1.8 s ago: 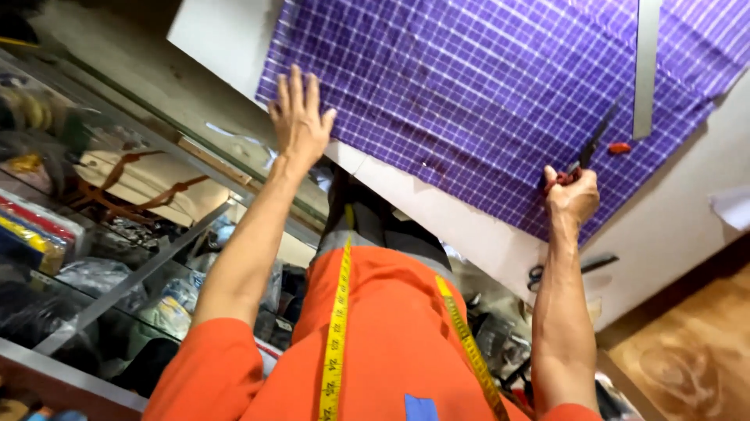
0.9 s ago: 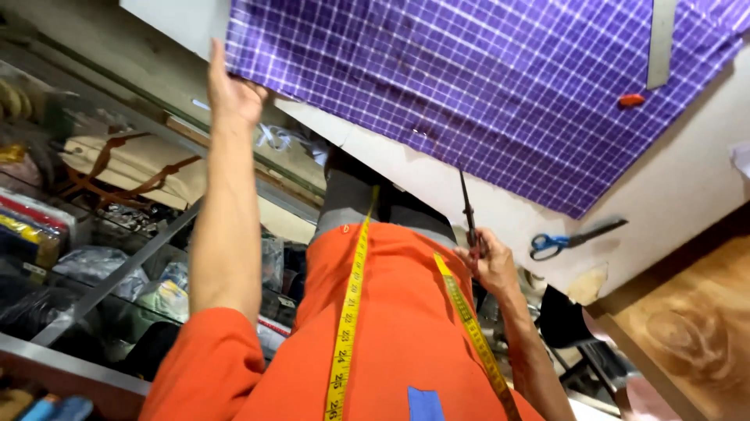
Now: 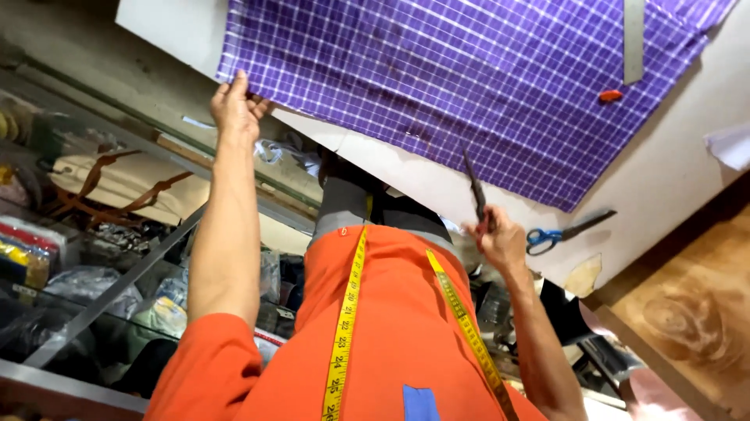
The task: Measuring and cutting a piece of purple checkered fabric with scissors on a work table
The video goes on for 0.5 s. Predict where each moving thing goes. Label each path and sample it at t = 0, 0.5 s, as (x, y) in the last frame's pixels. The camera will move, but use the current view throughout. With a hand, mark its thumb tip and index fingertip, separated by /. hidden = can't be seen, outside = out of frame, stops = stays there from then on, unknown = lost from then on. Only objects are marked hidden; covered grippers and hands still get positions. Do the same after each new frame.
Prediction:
red-handled black scissors: (479, 198) (516, 135)
purple checkered fabric: (469, 64) (447, 26)
right hand: (465, 226)/(482, 215) (500, 170)/(522, 157)

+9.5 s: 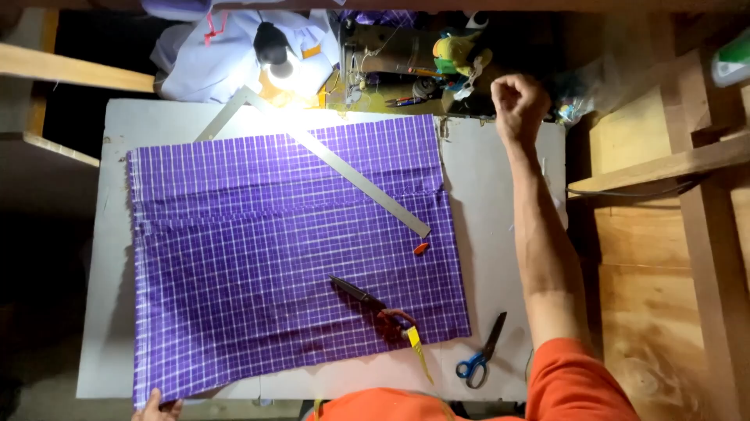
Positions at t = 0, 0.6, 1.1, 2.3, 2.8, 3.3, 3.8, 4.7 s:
purple checkered fabric: hidden (318, 238) (267, 264) (219, 281) (205, 285) (208, 284) (237, 283) (307, 296)
right hand: (500, 89)/(493, 91) (346, 317)/(347, 313) (187, 362)/(191, 360) (162, 372)/(161, 372) (140, 382)/(138, 379) (145, 379)/(145, 377) (162, 392)/(150, 379) (395, 341)/(391, 325)

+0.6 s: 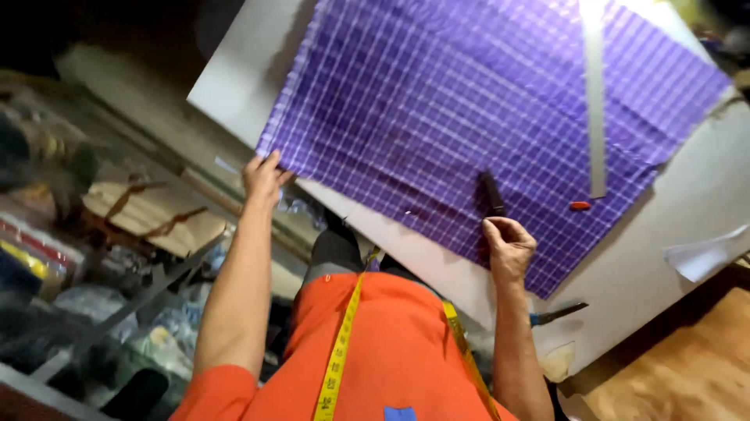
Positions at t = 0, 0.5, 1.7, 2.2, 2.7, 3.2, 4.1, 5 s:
red-handled black scissors: (496, 207) (496, 207) (496, 207) (496, 207) (496, 207) (496, 207) (496, 207) (494, 276)
purple checkered fabric: (480, 123) (444, 117) (406, 101) (397, 96) (400, 98) (421, 117) (451, 174) (475, 186)
left hand: (279, 148)/(271, 145) (275, 142)/(273, 142) (271, 152)/(268, 142) (264, 148)/(260, 133) (264, 146)/(260, 132) (254, 145)/(255, 138) (324, 178)/(323, 194) (421, 232)/(419, 240)
right hand: (484, 222)/(488, 219) (323, 155)/(329, 156) (279, 143)/(278, 142) (263, 139)/(264, 135) (267, 139)/(268, 137) (282, 163)/(278, 144) (486, 265)/(499, 252) (481, 305)/(488, 289)

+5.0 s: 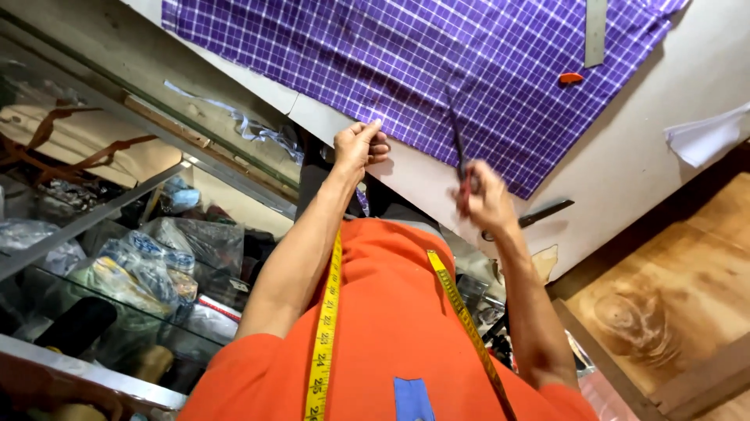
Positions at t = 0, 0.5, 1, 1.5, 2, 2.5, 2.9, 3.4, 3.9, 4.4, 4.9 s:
red-handled black scissors: (462, 161) (420, 204) (433, 202) (431, 182) (430, 178) (426, 167) (425, 164) (420, 151) (418, 143) (409, 139) (408, 129)
purple checkered fabric: (439, 53) (447, 57) (455, 67) (454, 62) (454, 60) (458, 51) (458, 44) (458, 36) outside (432, 7) (443, 26)
left hand: (378, 121)/(376, 131) (387, 125)/(387, 135) (409, 134)/(406, 146) (411, 137)/(408, 147) (409, 139)/(407, 148) (408, 141)/(407, 148) (410, 136)/(406, 147) (401, 135)/(399, 143) (400, 140)/(400, 144) stops
right hand: (447, 197)/(456, 179) (417, 246)/(422, 227) (428, 238)/(429, 223) (426, 217)/(428, 200) (427, 212)/(430, 196) (422, 203)/(425, 187) (422, 203)/(425, 187) (416, 192)/(419, 175) (412, 176)/(416, 160) (410, 175)/(409, 154) (402, 157)/(408, 145)

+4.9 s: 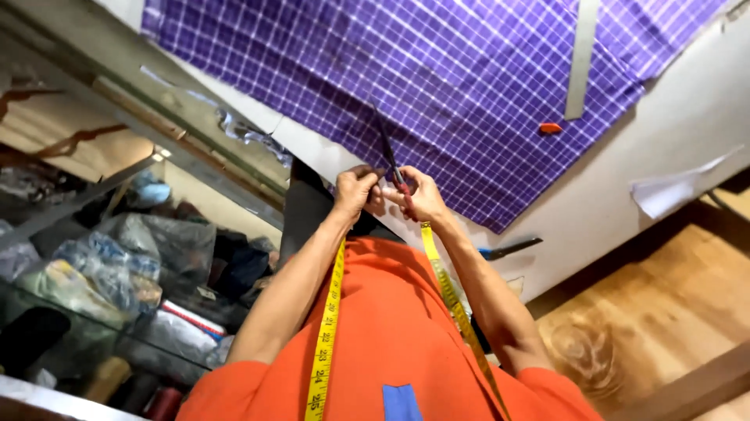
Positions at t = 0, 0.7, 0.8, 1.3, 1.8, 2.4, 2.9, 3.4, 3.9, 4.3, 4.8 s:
red-handled black scissors: (391, 164) (393, 158) (395, 153) (392, 148) (386, 137) (374, 114) (367, 97) (359, 79) (350, 58) (350, 53) (339, 28)
purple checkered fabric: (434, 64) (439, 45) (442, 42) (446, 27) (454, 21) (446, 23) (442, 3) (444, 5) (443, 6) (438, 4) (438, 0)
right hand: (384, 191)/(390, 178) (385, 187)/(392, 176) (386, 181)/(392, 171) (381, 176)/(389, 165) (372, 164)/(381, 157) (363, 142)/(374, 137) (355, 126)/(367, 122) (348, 108)/(360, 106) (340, 90)/(355, 91) (336, 88)/(353, 87) (321, 58)/(344, 64)

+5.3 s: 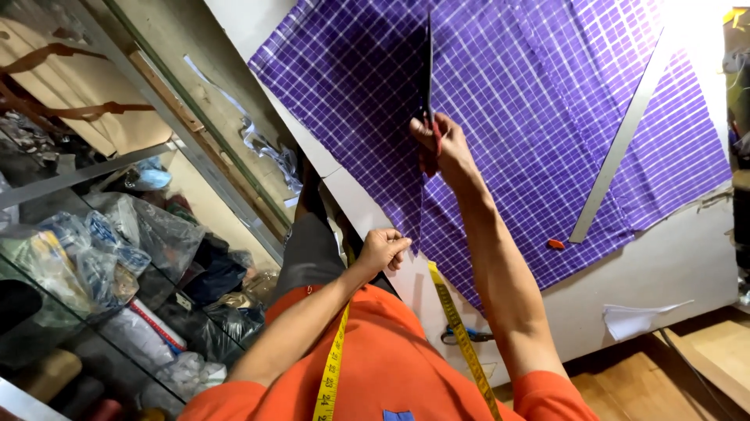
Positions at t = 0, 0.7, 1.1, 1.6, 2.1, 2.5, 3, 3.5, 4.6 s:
red-handled black scissors: (428, 101) (428, 62) (429, 45) (430, 18) (433, 1) outside outside (469, 53) (409, 288)
purple checkered fabric: (498, 117) (501, 119) (502, 115) (502, 109) (511, 105) (515, 101) (477, 105) (488, 146) (477, 195)
left hand: (407, 241)/(406, 244) (409, 242)/(407, 245) (410, 240)/(402, 250) (410, 239)/(404, 250) (412, 238)/(405, 250) (410, 240)/(405, 250) (411, 239)/(404, 250) (411, 240)/(406, 250) (400, 221)/(397, 227)
right hand: (408, 122)/(421, 133) (408, 80)/(419, 94) (410, 65)/(418, 74) (410, 31)/(418, 46) (413, 9)/(422, 23) outside/(416, 7) outside (453, 77)/(452, 74) (399, 327)/(403, 318)

